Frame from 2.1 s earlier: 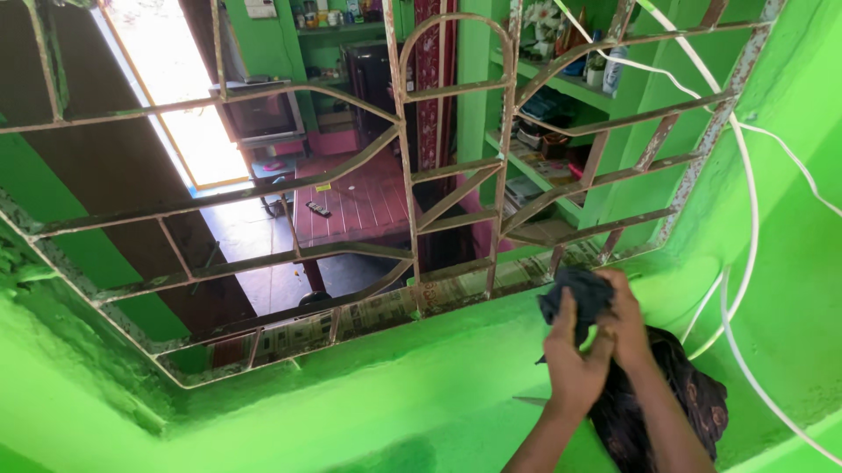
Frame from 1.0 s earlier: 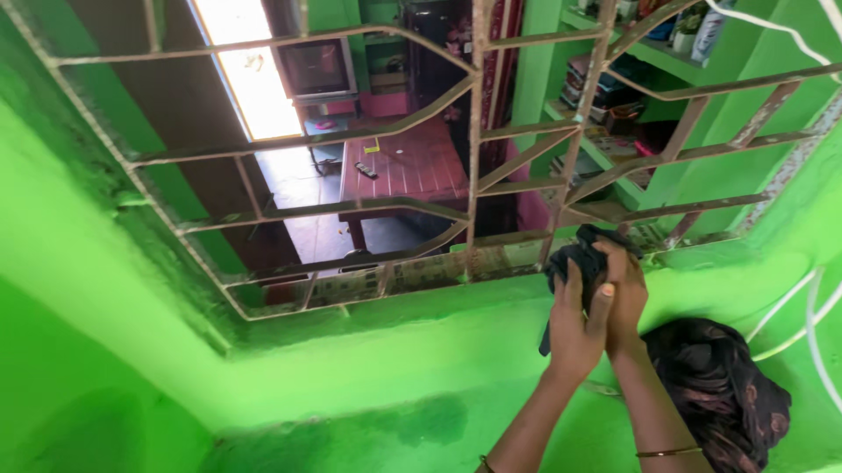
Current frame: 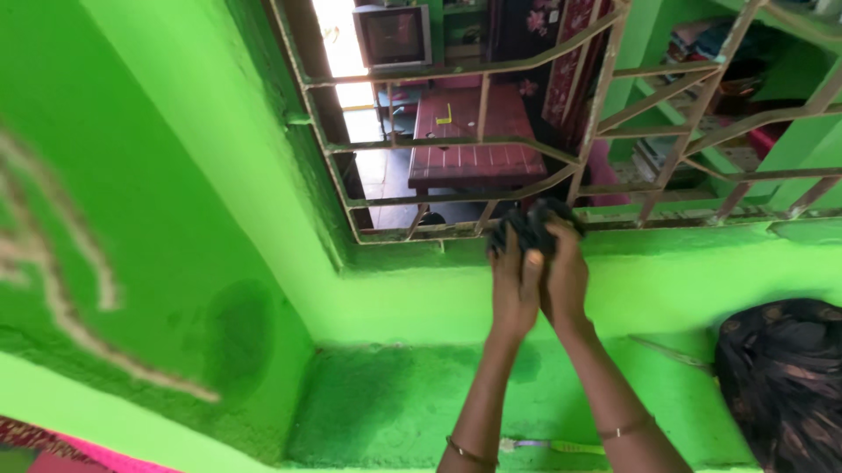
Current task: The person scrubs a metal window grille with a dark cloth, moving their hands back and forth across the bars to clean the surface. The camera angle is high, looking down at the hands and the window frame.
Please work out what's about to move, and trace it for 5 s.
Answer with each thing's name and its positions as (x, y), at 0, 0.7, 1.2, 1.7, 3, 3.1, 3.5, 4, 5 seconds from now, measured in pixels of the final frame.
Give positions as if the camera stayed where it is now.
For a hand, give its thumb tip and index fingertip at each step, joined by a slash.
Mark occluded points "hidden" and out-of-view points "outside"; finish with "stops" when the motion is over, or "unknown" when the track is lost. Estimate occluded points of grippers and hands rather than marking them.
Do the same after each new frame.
dark cleaning cloth: (533, 230) (486, 243) (428, 231) (424, 216) hidden hidden (341, 212) hidden hidden
left hand: (537, 253)/(510, 221) (496, 267)/(460, 240) (414, 245)/(399, 222) (422, 227)/(406, 200) (342, 209)/(353, 200) (345, 215)/(355, 208) (314, 217)/(326, 199) (340, 174)/(352, 169) (326, 166)/(347, 147)
right hand: (533, 250)/(553, 229) (498, 248)/(488, 217) (428, 221)/(428, 197) (451, 207)/(430, 202) (373, 248)/(373, 227) (372, 226)/(370, 207) (361, 202)/(362, 182) (360, 193)/(365, 168) (348, 133)/(346, 106)

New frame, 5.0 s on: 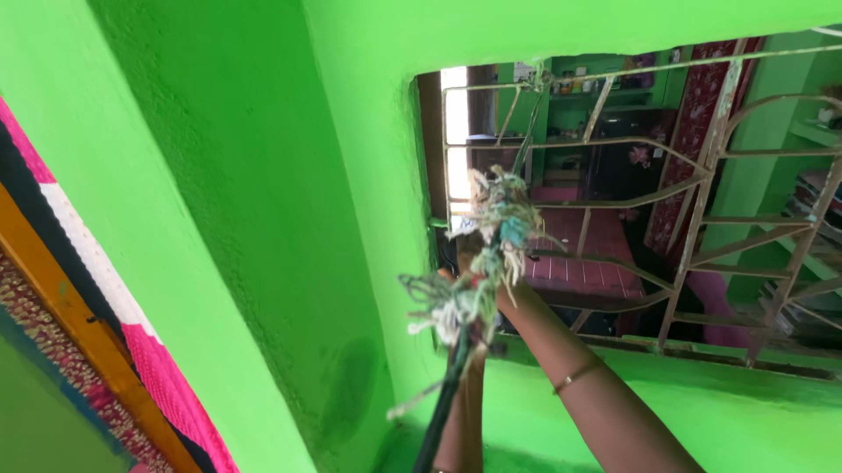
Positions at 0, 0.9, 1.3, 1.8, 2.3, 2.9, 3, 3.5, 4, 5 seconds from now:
dark cleaning cloth: hidden (520, 261) (531, 258) (634, 268) (614, 274) (652, 191) (645, 207) (625, 218) (554, 223) (466, 148)
left hand: (455, 276)/(471, 263) (505, 280)/(527, 258) (512, 280)/(526, 255) (596, 314)/(597, 282) (600, 298)/(626, 281) (634, 224)/(646, 157) (637, 242)/(625, 161) (599, 221)/(606, 206) (534, 230)/(547, 207) (453, 181)/(456, 131)
right hand: (472, 253)/(474, 233) (524, 268)/(530, 230) (535, 270)/(529, 242) (625, 292)/(648, 259) (620, 289)/(628, 252) (646, 231)/(633, 175) (650, 229)/(648, 163) (641, 207)/(633, 190) (566, 240)/(567, 207) (477, 191)/(475, 131)

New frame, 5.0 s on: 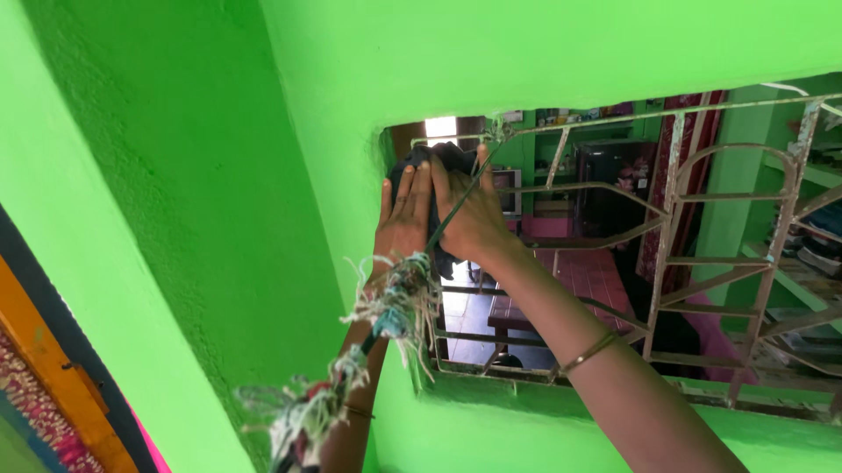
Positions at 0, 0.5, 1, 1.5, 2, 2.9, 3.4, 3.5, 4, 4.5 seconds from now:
dark cleaning cloth: (432, 184) (426, 195) (503, 210) (505, 206) (596, 202) (668, 153) (657, 262) (668, 243) (769, 214) (837, 144)
left hand: (421, 214)/(421, 168) (425, 213)/(420, 173) (484, 217)/(497, 167) (492, 201)/(495, 162) (576, 202)/(589, 152) (656, 204)/(663, 123) (642, 293)/(658, 256) (649, 275)/(666, 235) (739, 218)/(766, 169) (815, 135)/outside
right hand: (444, 223)/(440, 167) (437, 198)/(431, 172) (518, 197)/(511, 164) (514, 195)/(505, 173) (608, 201)/(602, 155) (682, 166)/(673, 130) (677, 302)/(666, 276) (687, 275)/(678, 254) (783, 217)/(766, 185) outside

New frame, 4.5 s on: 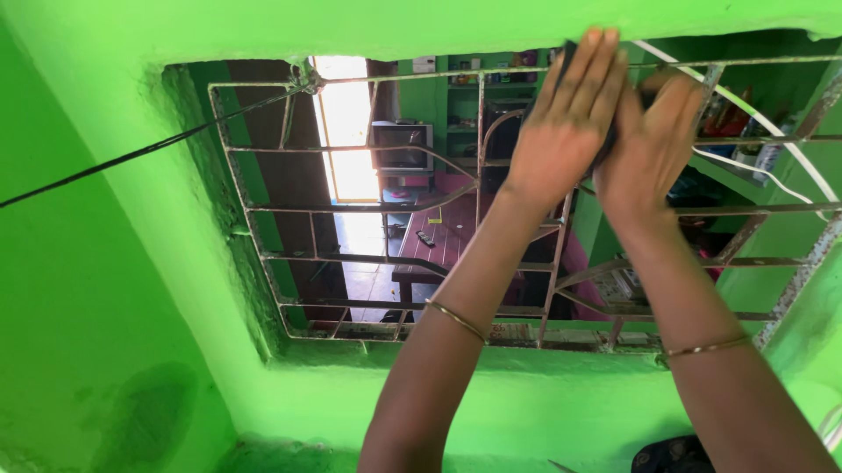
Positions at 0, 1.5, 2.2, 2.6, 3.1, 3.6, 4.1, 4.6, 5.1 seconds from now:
dark cleaning cloth: (608, 118) (576, 237) (781, 229) (792, 197) (622, 187) (718, 109) (828, 115) outside (760, 247)
left hand: (592, 108)/(616, 51) (548, 263)/(558, 215) (753, 242)/(789, 200) (773, 155)/(811, 123) (583, 178)/(602, 141) (685, 126)/(707, 82) (792, 126)/(814, 81) (832, 164)/outside (736, 272)/(753, 248)
right hand: (617, 112)/(622, 80) (582, 246)/(566, 233) (792, 248)/(781, 223) (785, 204)/(837, 145) (638, 171)/(632, 152) (725, 147)/(726, 99) outside outside (762, 261)/(789, 247)

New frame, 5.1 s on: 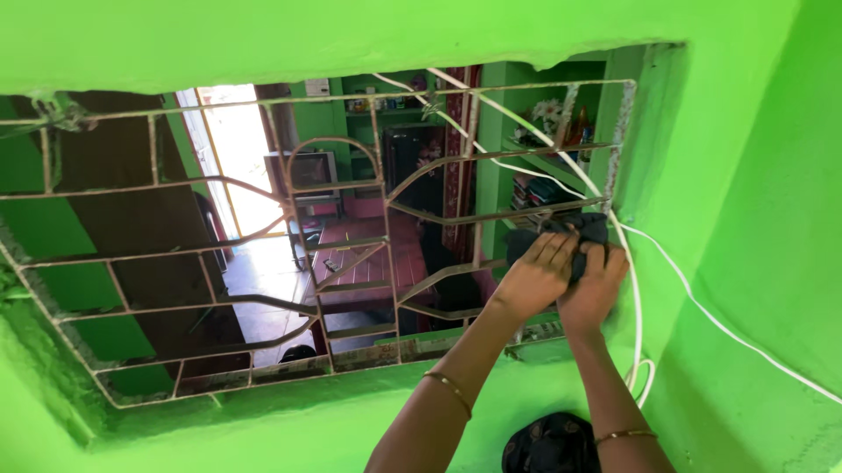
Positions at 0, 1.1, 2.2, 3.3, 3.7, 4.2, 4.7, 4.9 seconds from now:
dark cleaning cloth: (568, 247) (466, 313) (512, 363) (442, 357) (407, 384) (375, 384) (371, 369) (336, 355)
left hand: (556, 271)/(566, 248) (447, 348)/(458, 320) (491, 378)/(499, 355) (430, 375)/(428, 346) (383, 424)/(389, 385) (354, 416)/(357, 376) (359, 419)/(355, 375) (330, 383)/(318, 343)
right hand: (570, 259)/(585, 245) (488, 334)/(470, 319) (511, 381)/(516, 349) (445, 365)/(432, 336) (414, 405)/(399, 376) (377, 383)/(357, 355) (367, 388)/(358, 363) (353, 365)/(336, 321)

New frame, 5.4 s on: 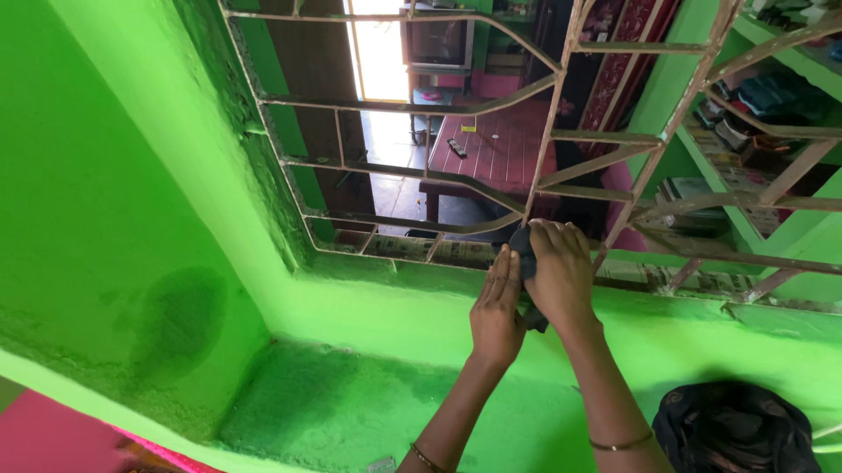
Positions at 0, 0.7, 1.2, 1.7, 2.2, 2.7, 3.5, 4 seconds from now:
dark cleaning cloth: (526, 263) (557, 251) (438, 272) (432, 262) (433, 250) (420, 278) (358, 248) (367, 243)
left hand: (504, 308)/(513, 253) (531, 312)/(547, 264) (425, 295)/(433, 266) (388, 273)/(379, 246) (410, 243)/(410, 210) (397, 279)/(390, 243) (341, 227)/(328, 211) (351, 275)/(345, 244)
right hand: (535, 260)/(532, 227) (565, 271)/(568, 238) (452, 277)/(449, 241) (458, 269)/(467, 235) (437, 250)/(438, 232) (418, 287)/(424, 264) (367, 241)/(364, 214) (366, 261)/(373, 252)

